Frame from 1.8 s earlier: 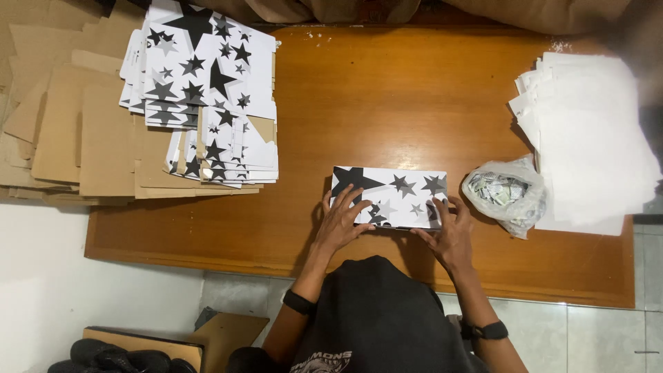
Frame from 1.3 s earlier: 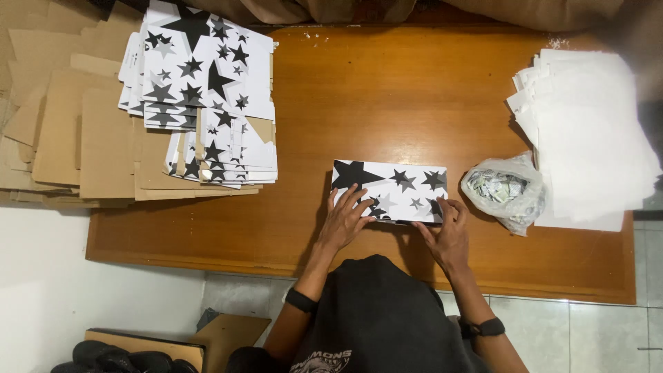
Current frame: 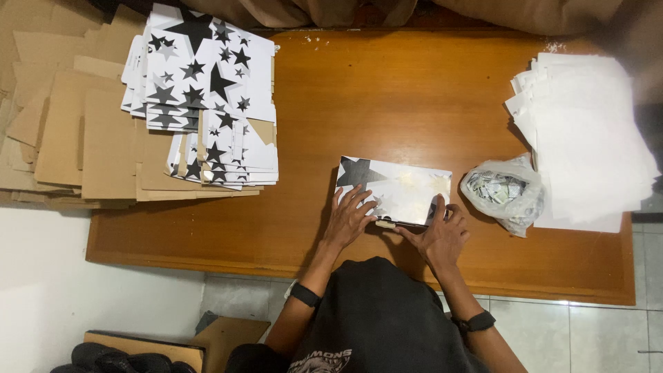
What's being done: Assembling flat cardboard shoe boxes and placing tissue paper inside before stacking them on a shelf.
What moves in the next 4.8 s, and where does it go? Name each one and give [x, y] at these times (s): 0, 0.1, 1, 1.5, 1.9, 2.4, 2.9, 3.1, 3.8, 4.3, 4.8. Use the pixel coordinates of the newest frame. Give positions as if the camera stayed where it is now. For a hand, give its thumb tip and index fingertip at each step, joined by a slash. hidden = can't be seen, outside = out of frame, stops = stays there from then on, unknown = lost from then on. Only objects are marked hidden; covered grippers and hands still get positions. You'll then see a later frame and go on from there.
star-patterned shoe box: [394, 193] [393, 193] [394, 193] [395, 193] [395, 193] [395, 193] [392, 190] [388, 190] [368, 195] [337, 239] outside
left hand: [375, 219]/[375, 205] [375, 220]/[375, 206] [377, 227]/[376, 206] [378, 224]/[376, 207] [380, 222]/[376, 206] [380, 225]/[376, 208] [377, 221]/[373, 205] [375, 226]/[369, 222] [397, 243]/[363, 227] [356, 289]/[329, 279] outside
right hand: [397, 232]/[439, 198] [398, 232]/[440, 200] [399, 230]/[392, 221] [404, 232]/[391, 221] [398, 232]/[387, 218] [395, 230]/[386, 217] [402, 222]/[402, 212] [437, 200]/[446, 187] [427, 212]/[421, 189] [398, 266]/[387, 237] outside

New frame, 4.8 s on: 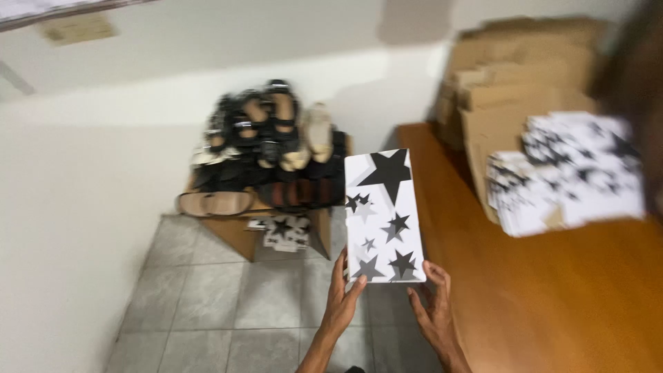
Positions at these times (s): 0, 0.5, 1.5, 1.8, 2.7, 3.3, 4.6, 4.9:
star-patterned shoe box: [382, 216] [112, 198] outside outside outside outside hidden hidden
left hand: [365, 276]/[345, 250] [114, 273]/[91, 255] outside outside outside outside outside outside/[1, 173]
right hand: [412, 291]/[423, 264] [180, 253]/[175, 222] outside outside outside outside outside outside/[10, 184]

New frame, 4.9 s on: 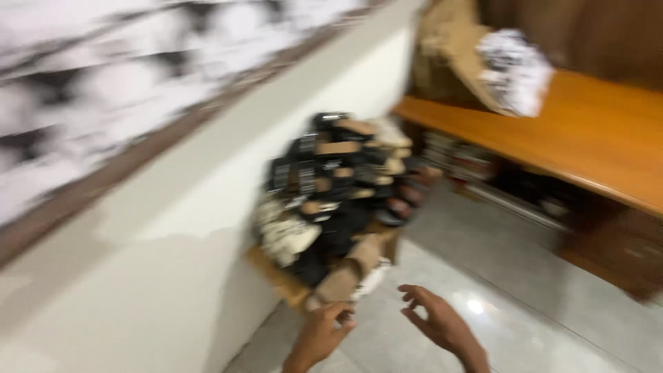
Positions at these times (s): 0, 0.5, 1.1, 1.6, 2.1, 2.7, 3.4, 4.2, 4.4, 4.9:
star-patterned shoe box: [516, 70] [516, 70] [516, 70] [516, 70] [516, 70] [525, 79] [558, 47] [630, 107] [627, 113] [606, 131]
left hand: [353, 324]/[350, 313] [539, 255]/[531, 250] [549, 139]/[544, 139] [547, 92]/[541, 95] [528, 87]/[522, 88] [513, 99]/[512, 92] [556, 89]/[558, 69] [644, 87]/[637, 99] [650, 85]/[645, 100] [604, 102]/[596, 114]
right hand: [404, 313]/[401, 289] [572, 283]/[571, 269] [580, 160]/[582, 152] [571, 98]/[569, 93] [547, 85]/[543, 82] [528, 81]/[526, 73] [585, 59]/[590, 51] outside [662, 105]/outside [660, 115]/[655, 110]

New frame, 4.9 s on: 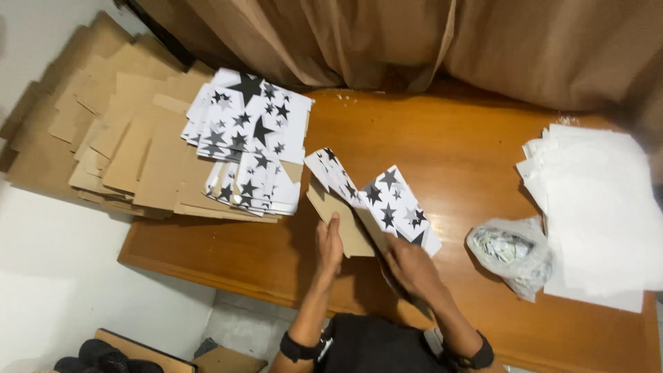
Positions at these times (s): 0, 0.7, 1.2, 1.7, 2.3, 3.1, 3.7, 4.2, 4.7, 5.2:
star-patterned shoe box: [373, 218] [407, 226] [393, 229] [395, 232] [400, 229] [400, 229] [397, 229] [394, 228] [395, 228] [394, 240]
left hand: [333, 217]/[337, 226] [362, 223]/[358, 203] [387, 231]/[372, 204] [386, 284]/[380, 241] [392, 287]/[388, 272] [387, 255]/[398, 252] [392, 259]/[395, 251] [386, 195]/[386, 189] [385, 177]/[399, 162] [376, 209]/[385, 202]
right hand: [388, 255]/[385, 236] [446, 214]/[460, 196] [410, 245]/[430, 215] [402, 245]/[418, 224] [399, 251]/[411, 225] [395, 232]/[422, 206] [388, 236]/[418, 206] [395, 219]/[424, 198] [392, 227]/[418, 199] [398, 234]/[416, 209]

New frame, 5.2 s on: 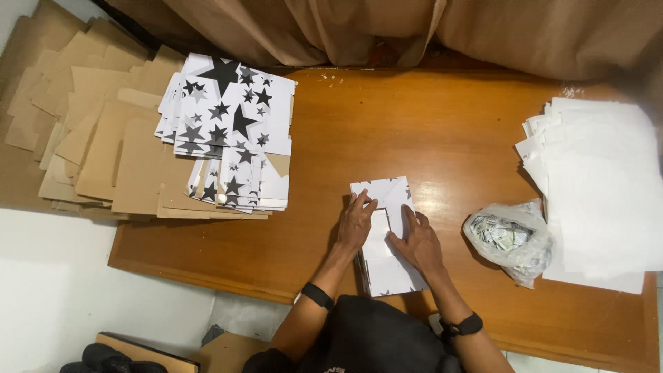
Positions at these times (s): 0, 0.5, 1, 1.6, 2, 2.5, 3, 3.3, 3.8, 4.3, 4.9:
star-patterned shoe box: [386, 236] [384, 238] [387, 240] [378, 195] [377, 209] [375, 228] [389, 219] [392, 218] [388, 219] [391, 214] [384, 213]
left hand: [366, 208]/[375, 200] [371, 215]/[373, 208] [363, 228]/[341, 213] [379, 237]/[359, 191] [374, 241]/[398, 227] [363, 276]/[349, 256] [358, 271]/[327, 235] [361, 265]/[334, 229] [352, 262]/[345, 258] [342, 253]/[343, 251] [347, 256]/[348, 242]
right hand: [389, 234]/[408, 206] [381, 238]/[400, 212] [382, 241]/[409, 214] [422, 217]/[436, 200] [416, 235]/[448, 197] [428, 269]/[438, 247] [416, 281]/[445, 229] [411, 279]/[448, 230] [420, 276]/[425, 265] [423, 267]/[433, 266] [428, 267]/[449, 242]

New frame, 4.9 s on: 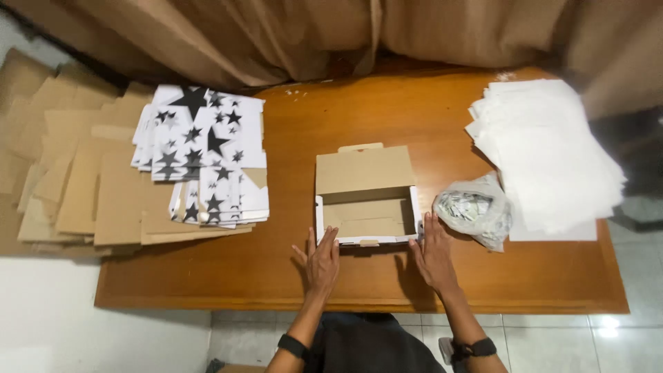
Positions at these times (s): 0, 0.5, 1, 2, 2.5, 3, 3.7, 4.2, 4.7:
white tissue paper sheet: [547, 166] [547, 166] [547, 166] [565, 180] [576, 198] [518, 215] [383, 228] [376, 241] [387, 224]
left hand: [336, 241]/[336, 228] [402, 252]/[404, 246] [519, 254]/[515, 247] [618, 244]/[626, 217] [639, 245]/outside [523, 227]/[533, 215] [312, 232]/[312, 226] [302, 202]/[300, 202] [319, 186]/[314, 190]
right hand: [412, 240]/[428, 214] [454, 274]/[472, 252] [541, 273]/[560, 255] [612, 235]/[611, 228] [646, 254]/[647, 241] [606, 260]/[606, 244] [474, 254]/[466, 239] [418, 225]/[435, 209] [436, 194]/[444, 197]

